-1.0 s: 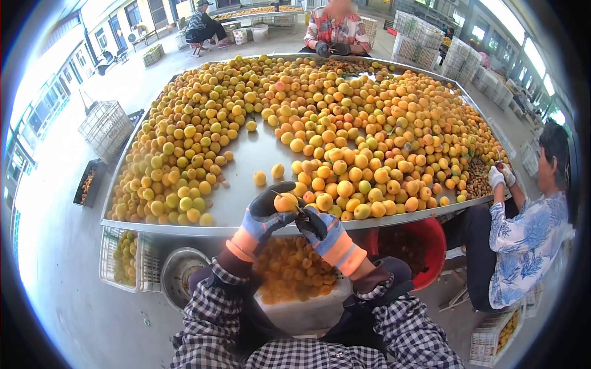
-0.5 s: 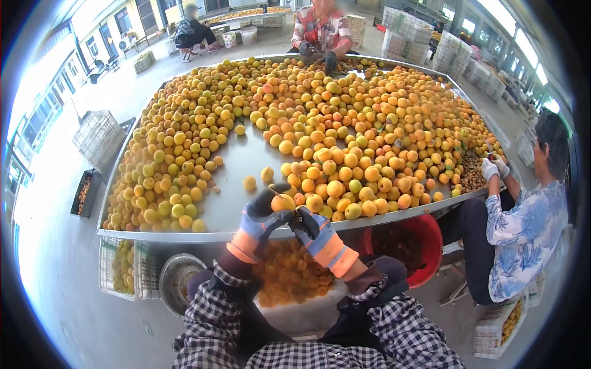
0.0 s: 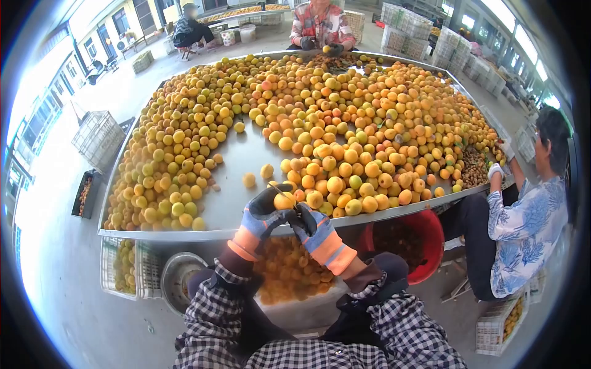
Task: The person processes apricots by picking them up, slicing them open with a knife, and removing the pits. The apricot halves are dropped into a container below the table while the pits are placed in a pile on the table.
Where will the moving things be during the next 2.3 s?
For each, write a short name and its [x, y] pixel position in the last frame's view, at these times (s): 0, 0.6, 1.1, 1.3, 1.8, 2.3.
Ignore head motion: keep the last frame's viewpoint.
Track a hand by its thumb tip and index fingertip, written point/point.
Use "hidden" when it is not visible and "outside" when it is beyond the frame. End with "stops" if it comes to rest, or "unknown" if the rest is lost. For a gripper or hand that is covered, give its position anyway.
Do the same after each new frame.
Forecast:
orange apricot: [284, 201] [289, 198] [287, 199] [288, 200] [287, 207] [286, 218]
small knife: [282, 194] [301, 197] [298, 196] [296, 196] [292, 195] [284, 208]
left hand: [292, 209]/[289, 189] [282, 196]/[297, 191] [295, 201]/[296, 193] [294, 204]/[296, 194] [282, 214]/[294, 201] [288, 225]/[292, 216]
right hand: [292, 223]/[293, 209] [297, 219]/[305, 199] [296, 223]/[299, 192] [293, 224]/[291, 198] [297, 218]/[297, 190] [292, 230]/[285, 204]

